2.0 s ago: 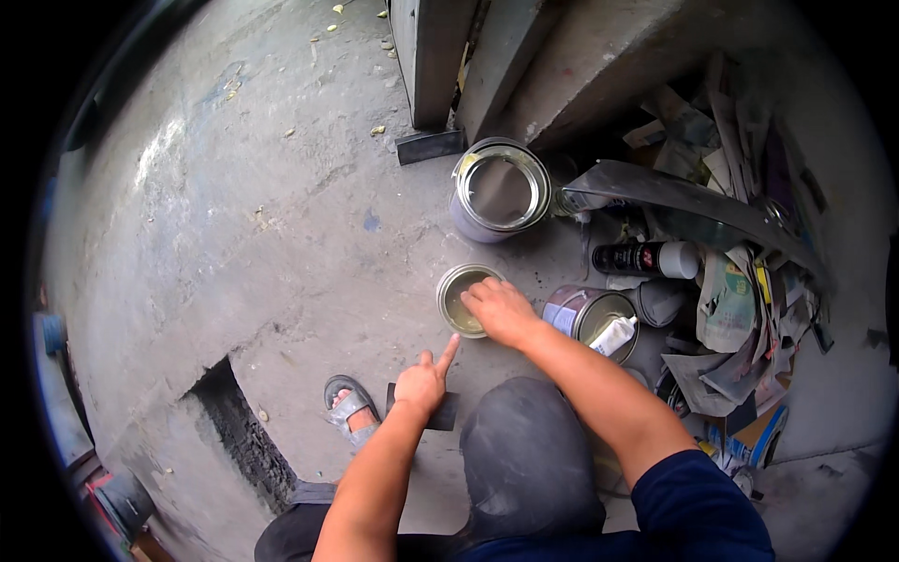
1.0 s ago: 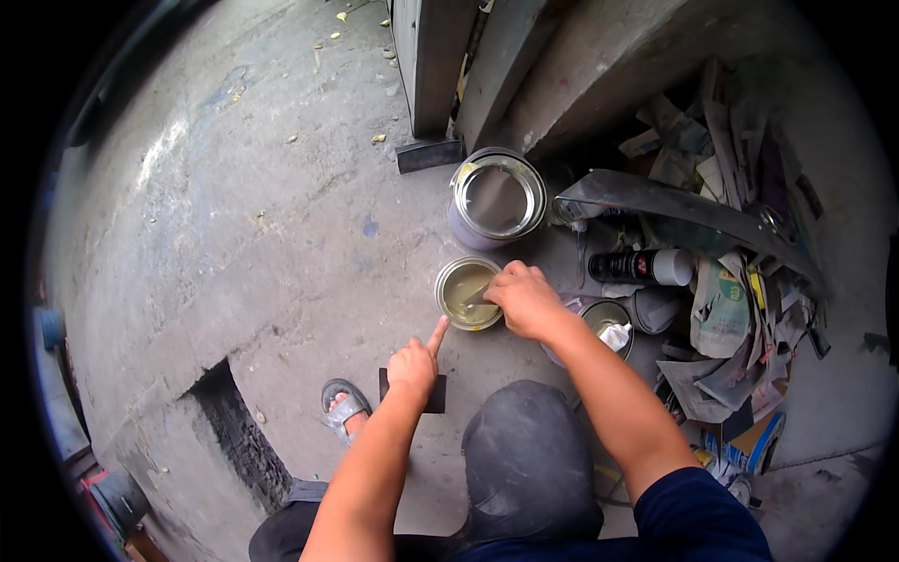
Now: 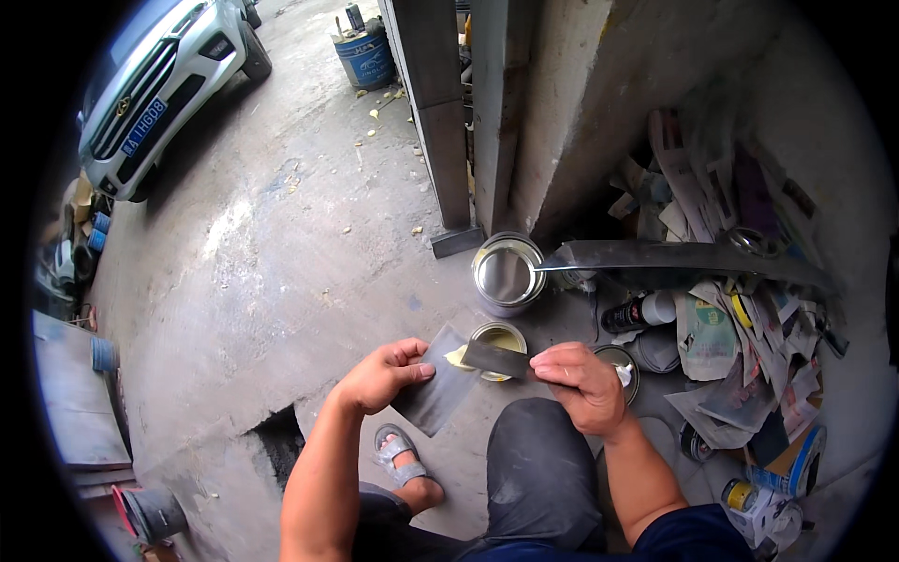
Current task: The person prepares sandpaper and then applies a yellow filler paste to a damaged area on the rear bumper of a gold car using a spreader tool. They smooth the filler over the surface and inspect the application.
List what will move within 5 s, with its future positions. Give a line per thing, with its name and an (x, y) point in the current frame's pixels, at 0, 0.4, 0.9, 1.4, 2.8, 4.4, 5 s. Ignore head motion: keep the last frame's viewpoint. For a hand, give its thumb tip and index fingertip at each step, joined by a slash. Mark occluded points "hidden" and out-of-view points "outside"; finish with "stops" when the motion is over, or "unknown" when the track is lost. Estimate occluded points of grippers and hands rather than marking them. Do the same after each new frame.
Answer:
dark metal scraper plate (putty palette): (435, 382) (435, 393) (440, 387) (411, 369) (371, 373) (400, 351) (396, 353)
dark metal putty spreader: (499, 361) (493, 384) (496, 346) (538, 351) (511, 342) (520, 314) (458, 357)
left hand: (432, 370)/(440, 362) (421, 384)/(433, 368) (425, 380)/(436, 365) (385, 377)/(397, 357) (353, 382)/(358, 355) (378, 362)/(380, 331) (391, 364)/(380, 344)
right hand: (552, 385)/(539, 373) (528, 406)/(507, 407) (534, 371)/(506, 369) (566, 367)/(550, 350) (539, 350)/(527, 341) (529, 337)/(532, 307) (471, 388)/(457, 347)

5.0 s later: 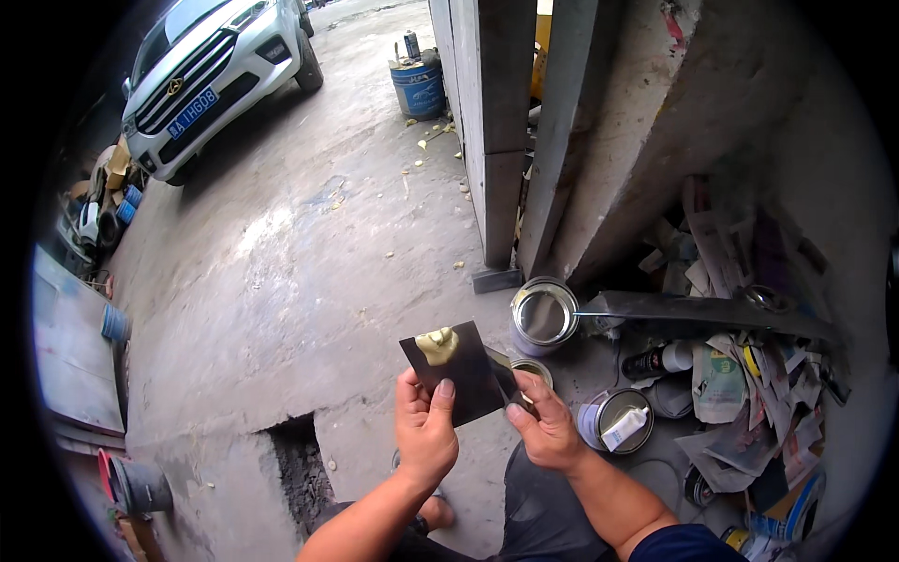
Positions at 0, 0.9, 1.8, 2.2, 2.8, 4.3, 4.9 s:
dark metal scraper plate (putty palette): (452, 372) (458, 381) (473, 380) (453, 390) (481, 417) (409, 410) (377, 413)
dark metal putty spreader: (507, 382) (519, 432) (516, 382) (536, 362) (529, 356) (408, 353) (375, 354)
round metal can lid: (542, 313) (542, 313) (542, 313) (542, 313) (542, 313) (552, 326) (525, 383)
left hand: (447, 382)/(438, 363) (452, 384)/(445, 357) (460, 405)/(468, 367) (438, 399)/(445, 367) (463, 415)/(473, 382) (390, 409)/(390, 373) (354, 410)/(353, 376)
right hand: (515, 411)/(508, 373) (528, 414)/(510, 393) (521, 383)/(521, 357) (559, 387)/(552, 365) (543, 371)/(539, 332) (562, 345)/(566, 344) (527, 416)/(529, 415)

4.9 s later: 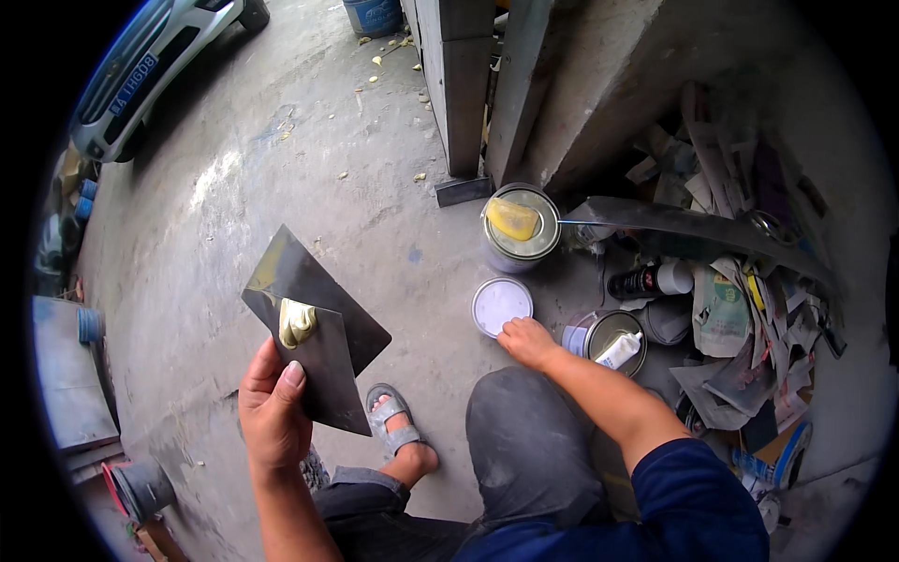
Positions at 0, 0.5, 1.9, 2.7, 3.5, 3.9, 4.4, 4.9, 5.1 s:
right hand: (506, 343)/(508, 342) (482, 335)/(472, 294) unknown

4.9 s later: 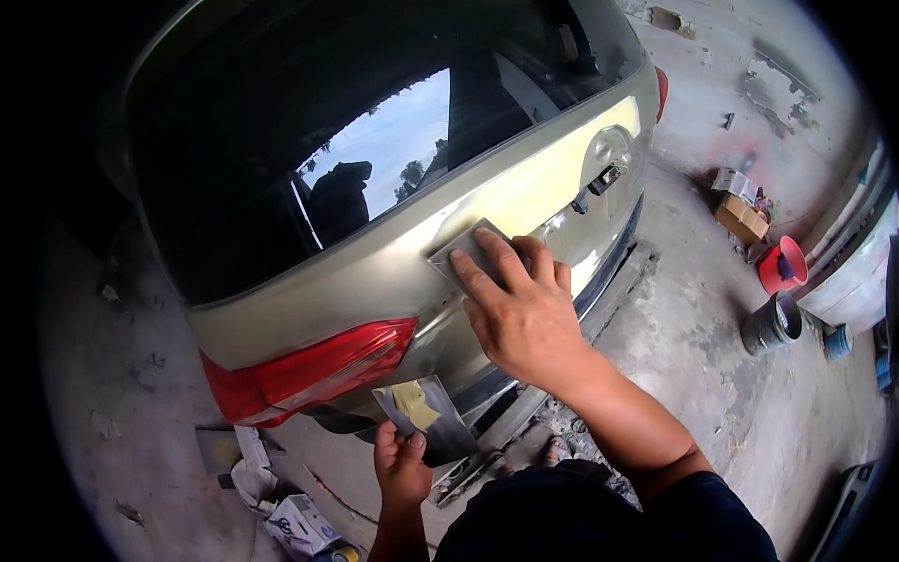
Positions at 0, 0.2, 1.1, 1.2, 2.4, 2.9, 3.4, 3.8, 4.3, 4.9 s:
dark metal scraper plate (putty palette): (426, 419) (427, 424) (426, 423) (426, 423) (412, 421) (404, 421) (381, 391) (372, 411) stops
dark metal putty spreader: (478, 260) (455, 253) (434, 255) (432, 252) (448, 291) (468, 305) (461, 381) (421, 251) (454, 305) (442, 265)
right hand: (481, 304)/(465, 256) (461, 299)/(443, 250) (438, 298)/(422, 252) (436, 297)/(420, 251) (453, 331)/(435, 293) (469, 342)/(449, 309) (476, 424)/(447, 392) (430, 300)/(408, 252) (460, 344)/(437, 307) (451, 310)/(433, 266)

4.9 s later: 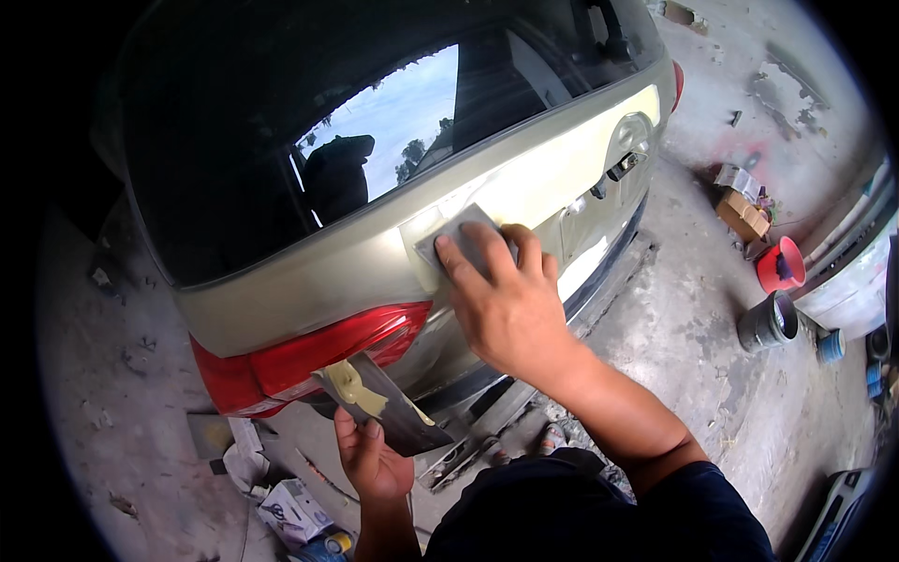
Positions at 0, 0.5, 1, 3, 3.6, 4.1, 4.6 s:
dark metal scraper plate (putty palette): (382, 403) (382, 391) (412, 374) (409, 391) (404, 389) (398, 392) (399, 396)
dark metal putty spreader: (462, 244) (502, 299) (523, 352) (483, 259) (499, 254) (485, 285) (468, 222)
left hand: (372, 427)/(352, 385) (375, 416)/(353, 376) (414, 405)/(385, 372) (400, 421)/(384, 379) (400, 422)/(382, 376) (393, 424)/(374, 379) (394, 427)/(374, 380)
right hand: (469, 293)/(453, 245) (501, 344)/(489, 300) (537, 391)/(517, 358) (485, 309)/(470, 261) (499, 303)/(487, 257) (483, 324)/(467, 284) (470, 274)/(459, 222)

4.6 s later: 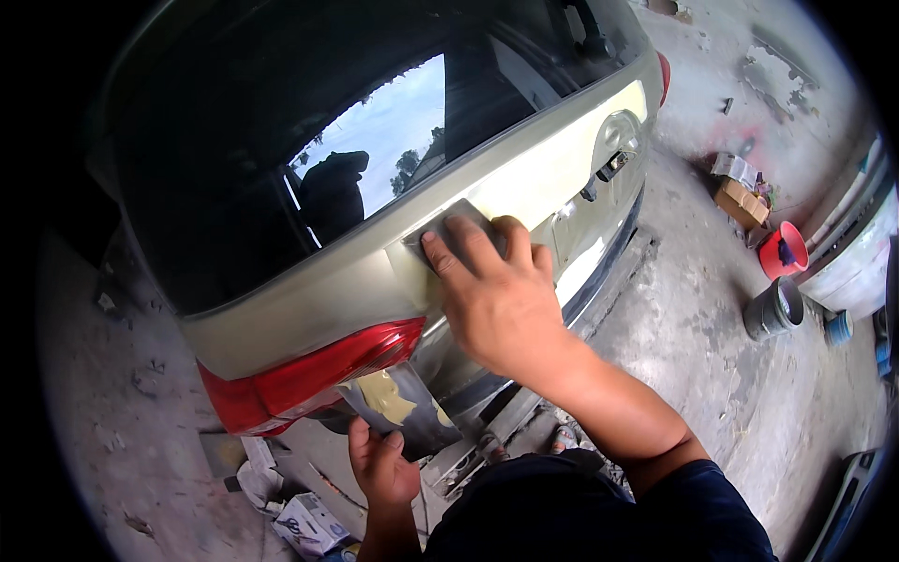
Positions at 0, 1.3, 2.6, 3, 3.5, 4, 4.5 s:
dark metal scraper plate (putty palette): (399, 410) (399, 399) (383, 365) (391, 382) stops
dark metal putty spreader: (452, 239) (497, 287) (520, 238) (484, 214) (483, 214) (492, 261) (501, 309)
left hand: (395, 440)/(374, 396) (397, 431)/(374, 385) (400, 409)/(361, 363) (399, 419)/(367, 370) (403, 420)/(374, 371) (397, 420)/(369, 371) (403, 420)/(371, 364)
right hand: (458, 290)/(443, 240) (500, 324)/(484, 287) (522, 292)/(510, 239) (489, 264)/(475, 216) (490, 262)/(474, 216) (499, 305)/(483, 264) (504, 362)/(492, 319)

